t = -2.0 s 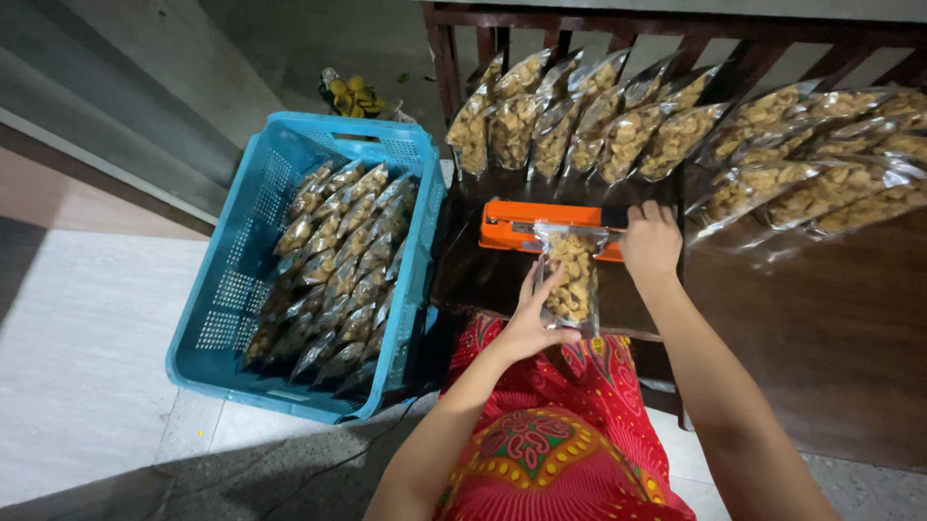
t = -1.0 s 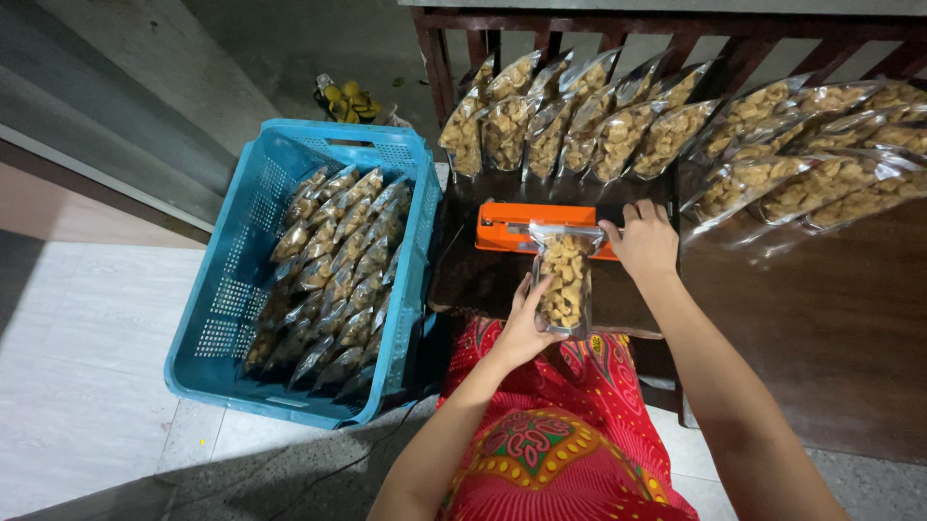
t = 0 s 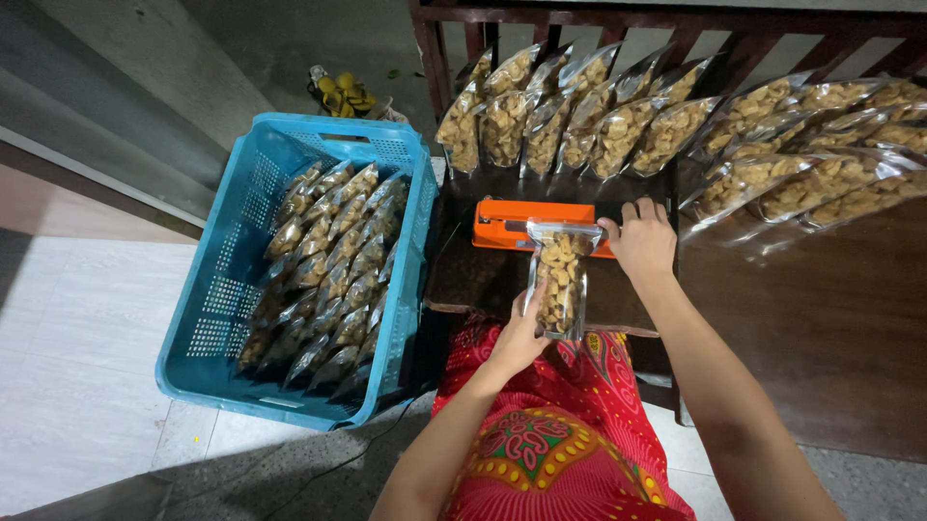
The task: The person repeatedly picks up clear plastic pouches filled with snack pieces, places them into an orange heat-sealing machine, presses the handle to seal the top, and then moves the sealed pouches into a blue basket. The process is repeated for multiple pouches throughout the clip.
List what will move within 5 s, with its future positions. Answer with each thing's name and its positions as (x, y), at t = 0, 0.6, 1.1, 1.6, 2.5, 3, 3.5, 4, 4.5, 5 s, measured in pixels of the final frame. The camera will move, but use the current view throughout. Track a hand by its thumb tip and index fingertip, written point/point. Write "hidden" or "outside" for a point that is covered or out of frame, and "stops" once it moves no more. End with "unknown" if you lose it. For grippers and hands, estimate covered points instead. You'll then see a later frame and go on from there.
clear snack pouch: (559, 279) (561, 279) (565, 275) (565, 270) (564, 269) (564, 290) (548, 336) (495, 321) (357, 242) (370, 267)
left hand: (550, 341)/(540, 279) (562, 338)/(548, 283) (567, 323)/(551, 276) (568, 311)/(551, 268) (565, 312)/(551, 269) (555, 336)/(546, 291) (509, 420)/(520, 361) (435, 377)/(461, 349) (327, 297)/(333, 269) (353, 287)/(342, 256)
right hand: (603, 224)/(628, 218) (603, 223)/(627, 218) (603, 223)/(627, 218) (604, 220)/(627, 212) (637, 239)/(632, 204) (652, 216)/(645, 196) (584, 296)/(568, 260) (539, 317)/(516, 271) (373, 231)/(339, 227) (391, 243)/(377, 245)

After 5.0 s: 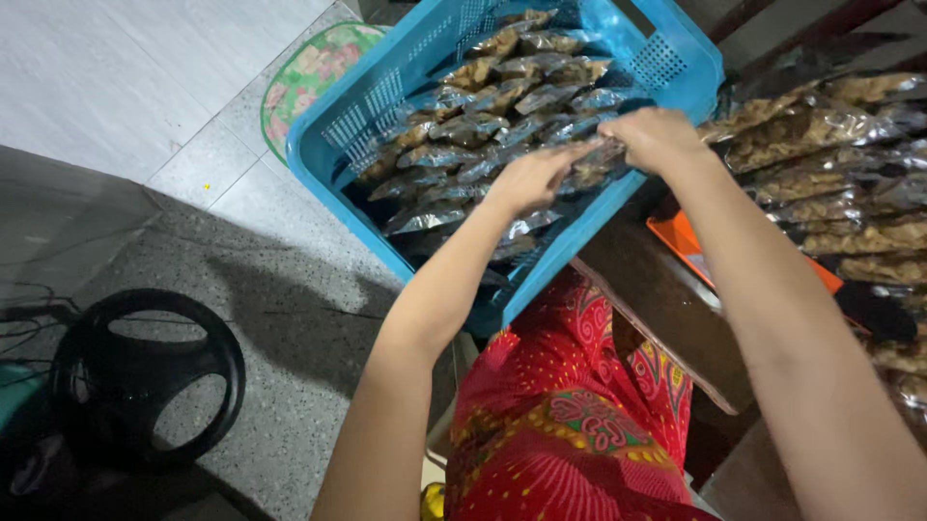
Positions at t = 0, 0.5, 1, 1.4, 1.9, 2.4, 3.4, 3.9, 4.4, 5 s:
clear snack pouch: (594, 165) (572, 171) hidden hidden hidden hidden hidden hidden hidden hidden
clear snack pouch: outside outside outside outside outside outside (805, 376) (705, 331) (696, 302) (706, 302)
left hand: (564, 172)/(596, 137) (548, 197)/(580, 145) (609, 147)/(616, 104) (837, 301)/(847, 291) outside outside outside (755, 372)/(734, 310) (751, 338)/(712, 280) (772, 337)/(730, 284)
right hand: (627, 156)/(610, 145) (586, 173)/(570, 158) (754, 214)/(771, 182) (899, 404)/(912, 400) outside outside (856, 430)/(883, 406) (781, 376)/(757, 352) (809, 358)/(816, 340) (882, 307)/(878, 312)

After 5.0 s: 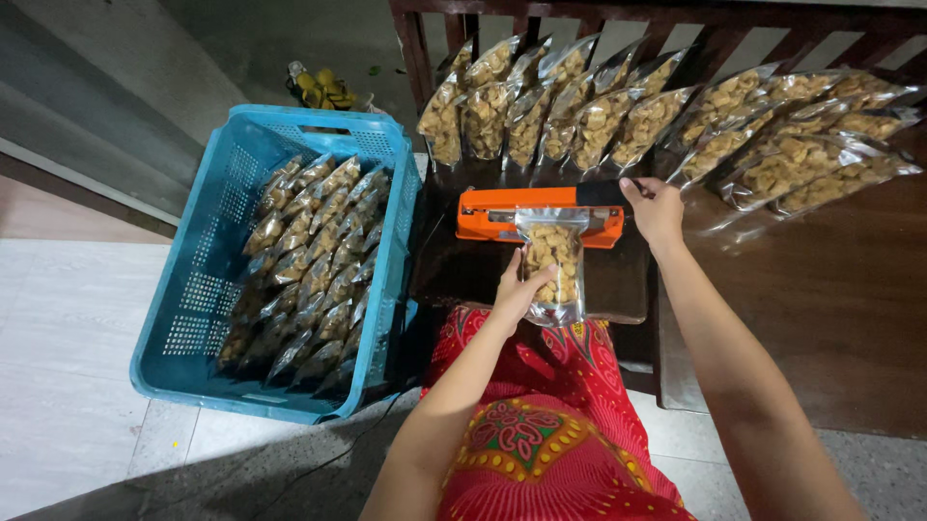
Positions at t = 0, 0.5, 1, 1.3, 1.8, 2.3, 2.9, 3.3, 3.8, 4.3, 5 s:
left hand: (554, 269)/(522, 249) (554, 268)/(526, 250) (553, 270)/(519, 250) (555, 272)/(519, 250) (557, 272)/(524, 248) (558, 271)/(522, 248) (556, 279)/(518, 252) (565, 338)/(527, 260) (550, 328)/(522, 269) (542, 329)/(532, 269) (558, 313)/(535, 263)
right hand: (624, 182)/(633, 184) (623, 189)/(632, 190) (623, 191)/(627, 195) (624, 193)/(627, 196) (626, 192)/(624, 196) (626, 191)/(625, 195) (625, 191)/(623, 195) (619, 196)/(620, 194) (593, 209)/(618, 191) (593, 209)/(619, 195) (608, 229)/(617, 202)

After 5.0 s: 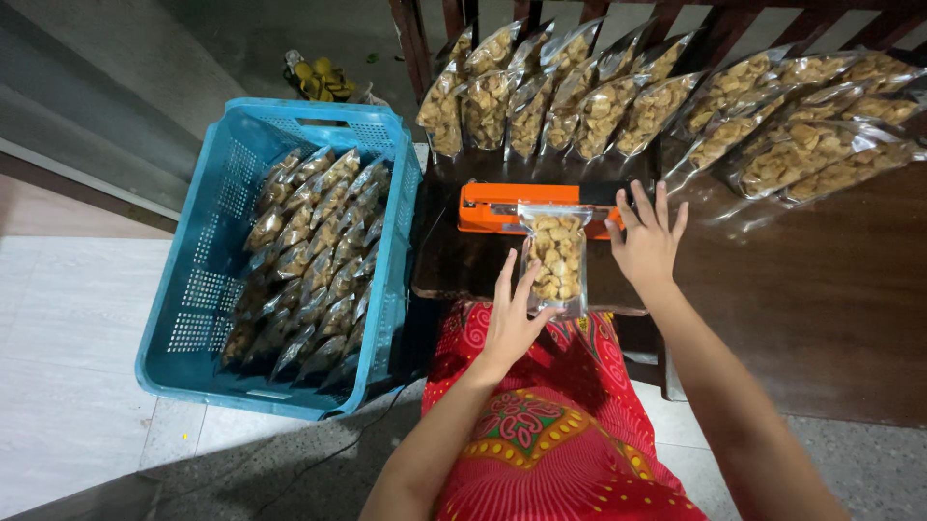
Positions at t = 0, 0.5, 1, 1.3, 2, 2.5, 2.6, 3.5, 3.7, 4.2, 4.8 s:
left hand: (560, 310)/(536, 260) (568, 282)/(552, 252) (565, 299)/(552, 266) (561, 309)/(549, 276) (550, 317)/(549, 284) (549, 320)/(548, 288) (549, 319)/(547, 285) (554, 306)/(540, 267) (556, 320)/(530, 265) (556, 315)/(544, 275) (553, 314)/(543, 275)
right hand: (611, 223)/(621, 196) (621, 226)/(623, 192) (629, 232)/(627, 192) (628, 206)/(624, 194) (628, 203)/(626, 194) (629, 204)/(626, 194) (629, 204)/(626, 195) (625, 215)/(624, 193) (622, 220)/(625, 193) (625, 209)/(625, 199) (629, 200)/(629, 184)

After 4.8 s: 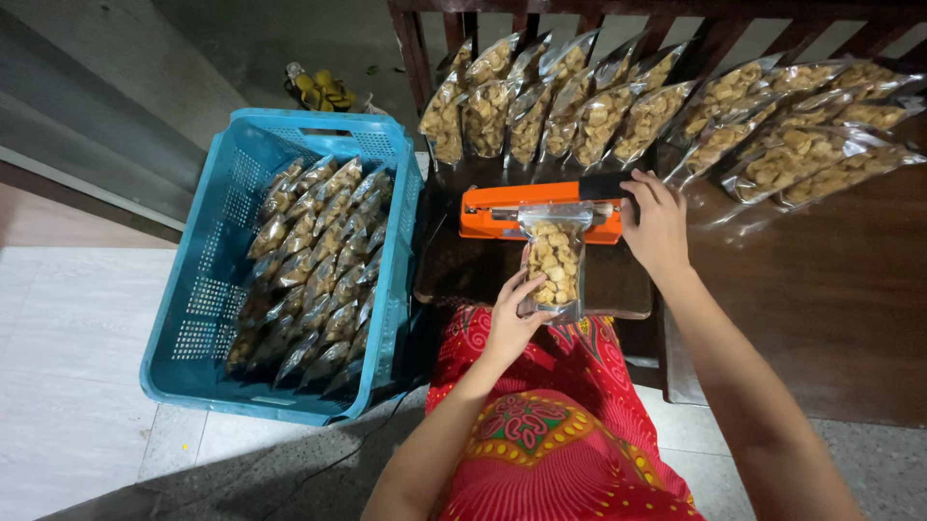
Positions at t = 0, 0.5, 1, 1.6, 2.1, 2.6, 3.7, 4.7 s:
clear snack pouch: (555, 260) (553, 260) (537, 316) (455, 244) (317, 226) (354, 224) hidden hidden
clear snack pouch: (840, 174) (840, 174) (840, 174) (840, 174) (840, 174) (840, 174) (840, 174) (879, 142)
left hand: (553, 316)/(543, 277) (549, 314)/(541, 278) (486, 378)/(502, 352) (344, 324)/(346, 299) (332, 240)/(331, 231) (350, 248)/(355, 223) (421, 189)/(413, 201) (663, 229)/(669, 183)
right hand: (626, 203)/(626, 188) (625, 212)/(625, 192) (607, 234)/(651, 186) (496, 233)/(497, 190) (351, 219)/(313, 226) (362, 205)/(350, 211) (697, 200)/(703, 200) outside

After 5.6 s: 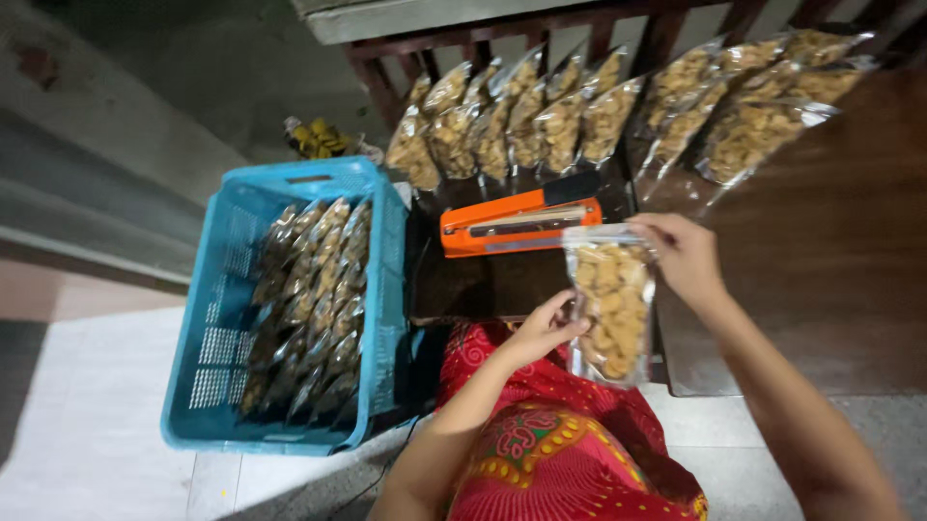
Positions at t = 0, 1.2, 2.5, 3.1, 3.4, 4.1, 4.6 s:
orange heat sealer with black handle: (519, 223) (515, 234) stops
clear snack pouch: (610, 304) (520, 283) (512, 290) stops
left hand: (588, 325)/(584, 291) (518, 285)/(518, 276) (522, 302)/(490, 276) (524, 351)/(516, 299) (527, 348)/(508, 302) stops
right hand: (634, 227)/(634, 216) (583, 206)/(592, 200) (583, 213)/(592, 207) (579, 216)/(573, 208) (569, 223)/(574, 216) stops

